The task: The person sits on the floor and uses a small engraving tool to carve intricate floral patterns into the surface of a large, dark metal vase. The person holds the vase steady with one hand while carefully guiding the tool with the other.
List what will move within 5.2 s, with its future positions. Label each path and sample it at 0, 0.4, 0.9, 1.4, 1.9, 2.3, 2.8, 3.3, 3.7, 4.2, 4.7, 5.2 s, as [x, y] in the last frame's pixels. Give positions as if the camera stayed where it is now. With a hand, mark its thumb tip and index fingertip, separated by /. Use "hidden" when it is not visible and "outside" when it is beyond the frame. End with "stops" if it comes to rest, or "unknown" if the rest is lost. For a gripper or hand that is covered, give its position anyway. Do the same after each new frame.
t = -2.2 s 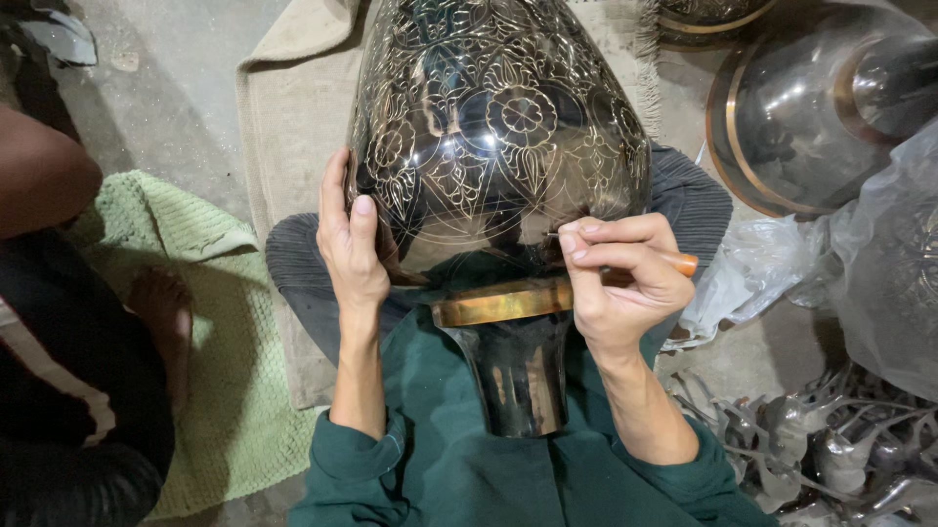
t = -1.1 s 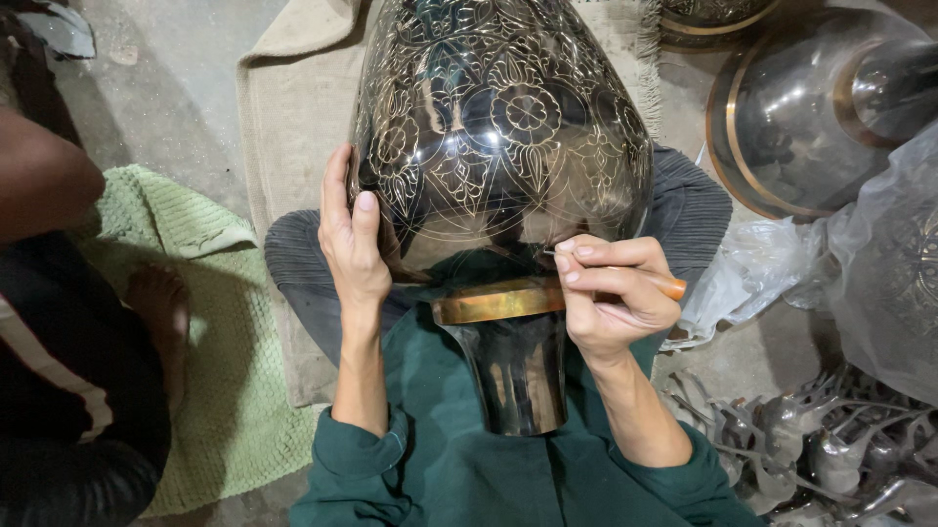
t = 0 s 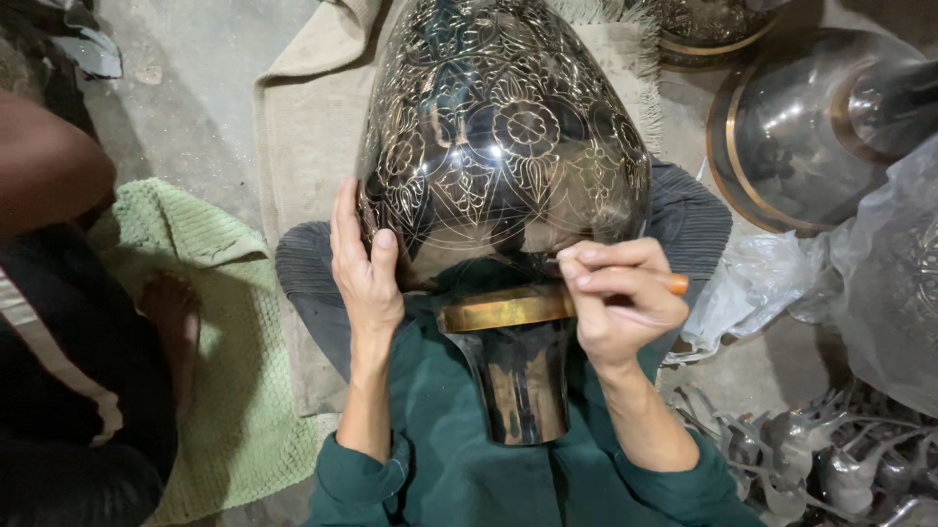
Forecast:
orange-handled engraving tool: [623, 274] [640, 239] [634, 240] [636, 246] [636, 251] [634, 263] [630, 277] [620, 287] [648, 204] [631, 192] stops
right hand: [563, 256]/[579, 279] [579, 229]/[593, 241] [574, 231]/[588, 240] [578, 235]/[592, 249] [576, 237]/[591, 256] [577, 244]/[591, 266] [574, 254]/[585, 275] [567, 265]/[576, 289] [596, 217]/[600, 212] [586, 220]/[590, 218] [588, 229]/[599, 228] [600, 234]/[608, 233]

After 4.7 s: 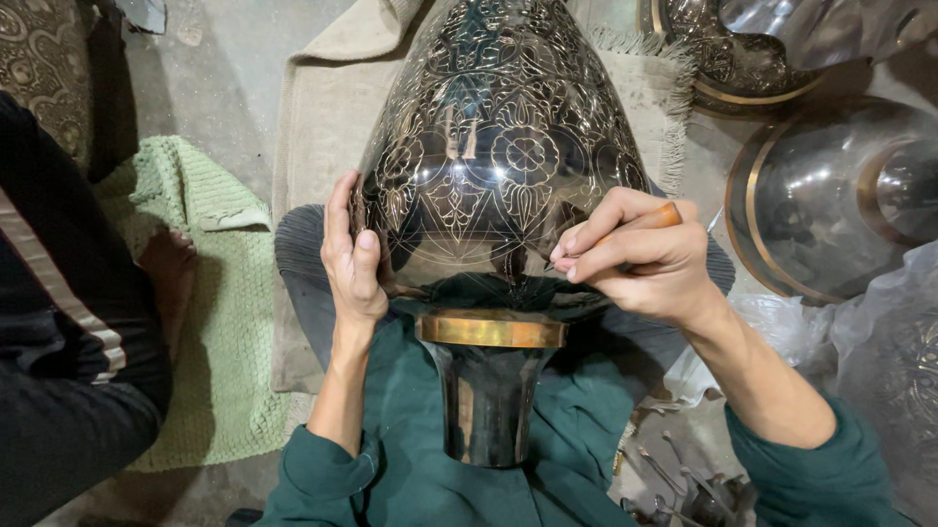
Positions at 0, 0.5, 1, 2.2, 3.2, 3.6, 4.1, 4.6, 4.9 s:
large dark engraved metal vase: [501, 202] [502, 201] [502, 204] [494, 200] [480, 194] stops
orange-handled engraving tool: [616, 240] [614, 236] [612, 232] [579, 288] [560, 283] stops
right hand: [564, 267]/[572, 268] [574, 273]/[579, 275] [596, 269]/[588, 279] [522, 277]/[528, 285] [508, 257]/[512, 271] [507, 263]/[508, 277] [505, 265]/[507, 277] [508, 274]/[510, 287] [507, 273]/[509, 288]

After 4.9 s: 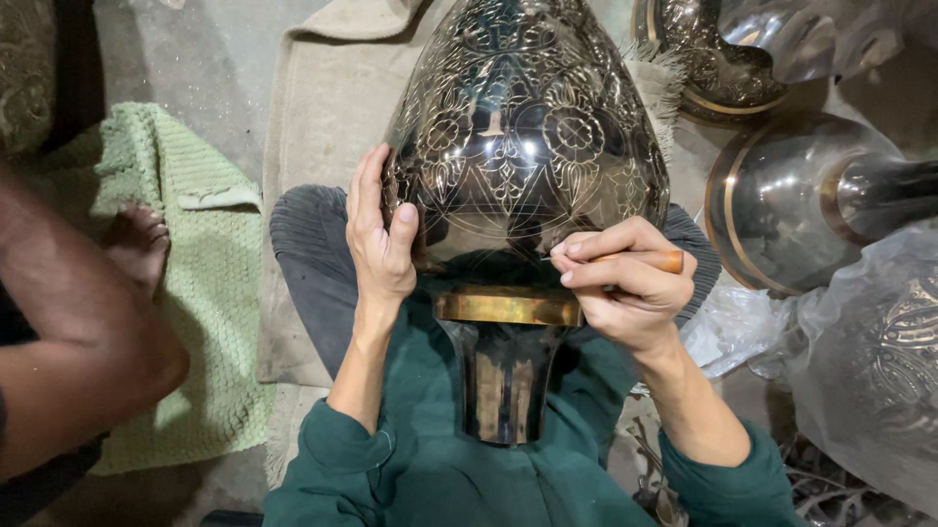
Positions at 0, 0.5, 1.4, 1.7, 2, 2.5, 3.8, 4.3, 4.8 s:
large dark engraved metal vase: [522, 182] [521, 180] [509, 175] [511, 175] [511, 175] [513, 175] [517, 197] [528, 207] [527, 206]
orange-handled engraving tool: [617, 261] [616, 244] [565, 185] [560, 185] [558, 184] [551, 184] [660, 312] [645, 328] [707, 304]
right hand: [560, 256]/[567, 269] [575, 263]/[569, 267] [542, 220]/[532, 229] [550, 231]/[541, 237] [565, 232]/[551, 242] [561, 235]/[557, 242] [659, 268]/[657, 248] [662, 280]/[627, 296] [676, 294]/[718, 263]

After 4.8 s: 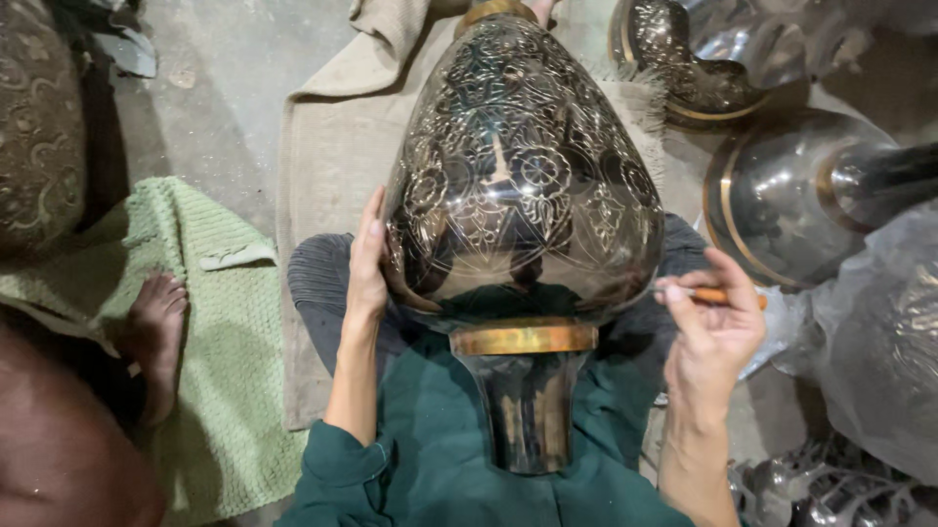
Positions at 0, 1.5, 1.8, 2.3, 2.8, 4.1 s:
orange-handled engraving tool: [703, 294] [613, 263] [610, 259] stops
left hand: [374, 223]/[380, 191] [373, 257]/[388, 214] stops
right hand: [672, 287]/[708, 253] [559, 250]/[563, 250] [556, 248]/[561, 249] [557, 248]/[560, 252] [554, 248]/[560, 249] [558, 262]/[560, 266]

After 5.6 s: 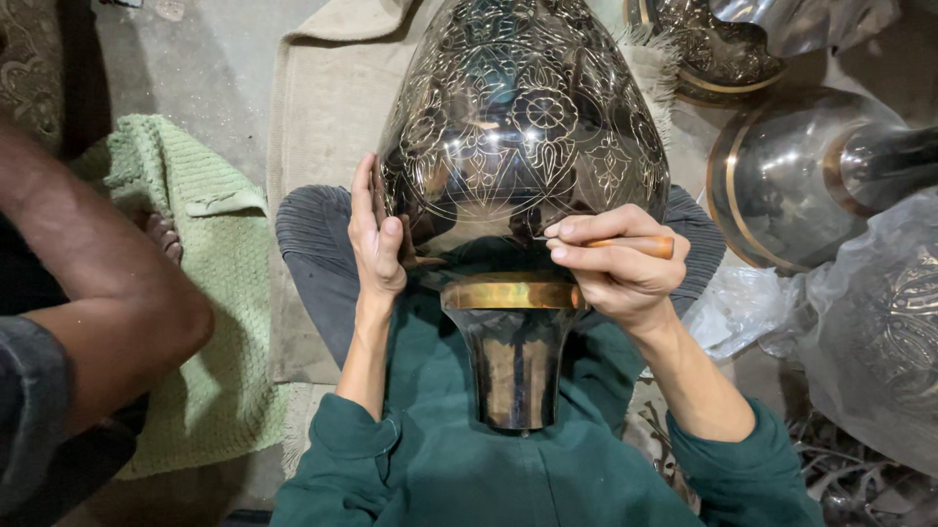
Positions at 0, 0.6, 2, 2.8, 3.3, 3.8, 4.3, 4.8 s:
orange-handled engraving tool: [607, 243] [611, 256] [636, 217] [639, 217] [640, 224] [638, 229] [634, 236] [631, 247]
right hand: [552, 241]/[556, 247] [557, 256]/[562, 261] [575, 211]/[589, 204] [575, 210]/[587, 210] [575, 213]/[588, 217] [573, 217]/[587, 223] [573, 223]/[585, 233] [572, 228]/[584, 242]

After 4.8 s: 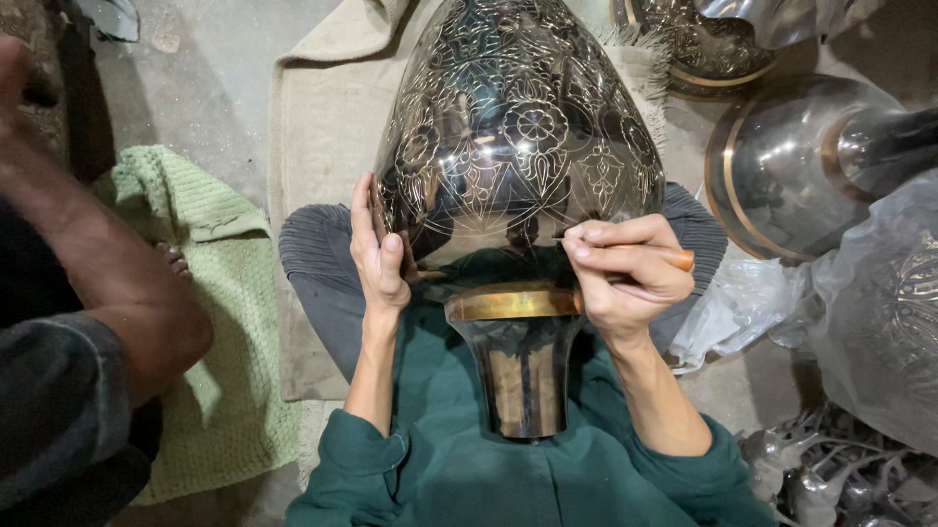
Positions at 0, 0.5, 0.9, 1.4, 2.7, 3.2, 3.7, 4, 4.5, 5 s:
orange-handled engraving tool: [627, 250] [622, 260] [620, 268] [615, 279] [612, 240] [609, 212] [613, 221] [610, 221] [609, 224] [612, 232]
right hand: [568, 234]/[580, 248] [565, 247]/[577, 261] [560, 255]/[571, 269] [557, 261]/[567, 278] [558, 236]/[571, 240] [549, 209]/[558, 208] [554, 221]/[560, 226] [550, 223]/[556, 231] [552, 232]/[560, 238] [555, 237]/[558, 246]

